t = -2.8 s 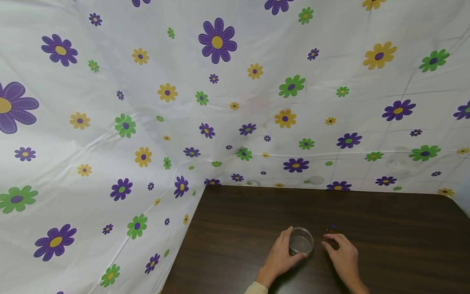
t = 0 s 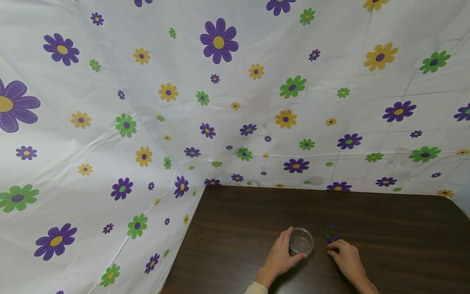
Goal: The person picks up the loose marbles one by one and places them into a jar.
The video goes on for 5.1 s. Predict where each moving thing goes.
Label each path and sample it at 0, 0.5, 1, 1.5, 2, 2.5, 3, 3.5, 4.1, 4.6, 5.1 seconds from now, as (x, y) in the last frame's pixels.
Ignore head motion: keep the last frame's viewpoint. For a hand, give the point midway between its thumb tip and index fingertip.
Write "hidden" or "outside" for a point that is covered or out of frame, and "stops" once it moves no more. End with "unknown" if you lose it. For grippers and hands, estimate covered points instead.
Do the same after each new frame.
green glass marble: (328, 247) (327, 248) (327, 248) (328, 244) (320, 239) (315, 237) (305, 237) (301, 238) stops
right hand: (333, 254) (332, 254) (332, 254) (333, 250) (325, 243) (320, 241) (310, 241) (306, 243) stops

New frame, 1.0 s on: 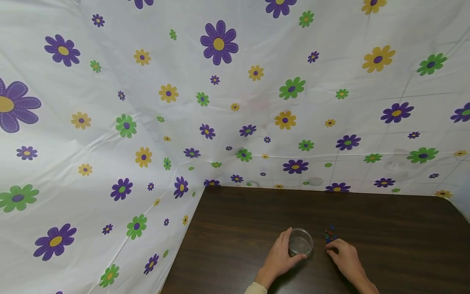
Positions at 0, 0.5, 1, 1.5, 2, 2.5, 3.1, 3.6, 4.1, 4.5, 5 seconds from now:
green glass marble: (326, 248) (327, 244) (320, 240) (314, 237) (305, 237) (300, 238) stops
right hand: (331, 254) (332, 250) (324, 244) (319, 242) (309, 241) (305, 243) (302, 245) (302, 245) (303, 243) (310, 240) (326, 239)

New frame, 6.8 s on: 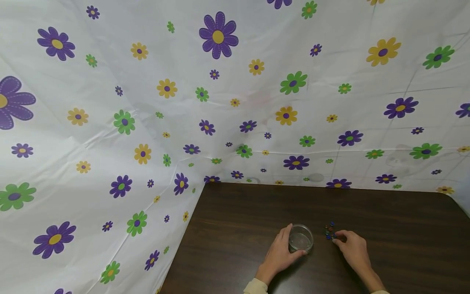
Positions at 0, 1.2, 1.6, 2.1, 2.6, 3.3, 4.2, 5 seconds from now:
blue glass marble: (334, 238) (333, 238) (333, 238) (332, 238) (334, 238) (333, 237) (322, 230) (305, 230)
right hand: (339, 241) (339, 242) (339, 243) (338, 244) (340, 243) (339, 241) (327, 233) (309, 232)

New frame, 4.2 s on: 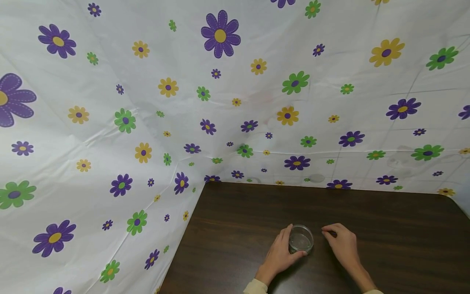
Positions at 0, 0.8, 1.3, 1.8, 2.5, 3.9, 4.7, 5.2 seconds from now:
blue glass marble: (322, 230) (305, 231) (301, 233) (301, 235) (301, 235) (303, 236) stops
right hand: (327, 234) (309, 233) (306, 237) (306, 238) (305, 238) (308, 237) (325, 237) (334, 238)

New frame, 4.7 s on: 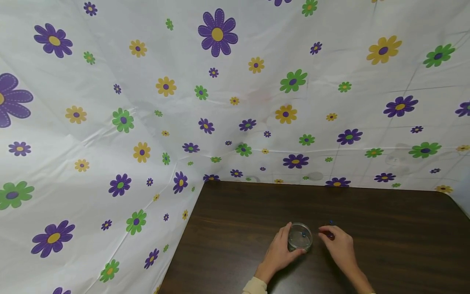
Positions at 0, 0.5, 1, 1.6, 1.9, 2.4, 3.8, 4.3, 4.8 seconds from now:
amber glass marble: hidden hidden (332, 236) (332, 236) (332, 236) (332, 236) (332, 236) (331, 240) (329, 250)
right hand: (324, 235) (332, 236) (338, 236) stops

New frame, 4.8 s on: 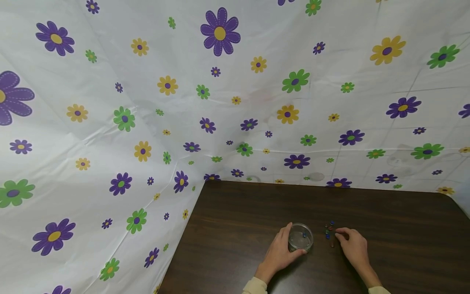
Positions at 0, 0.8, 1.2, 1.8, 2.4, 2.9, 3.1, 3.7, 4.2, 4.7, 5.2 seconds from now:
blue glass marble: (336, 233) (331, 232) (324, 231) (312, 228) (304, 231) (303, 233) (303, 234) (298, 245) stops
right hand: (341, 236) (337, 236) (328, 233) (316, 229) (309, 234) (307, 235) (307, 235) (308, 236) (309, 235) (322, 233) (330, 234)

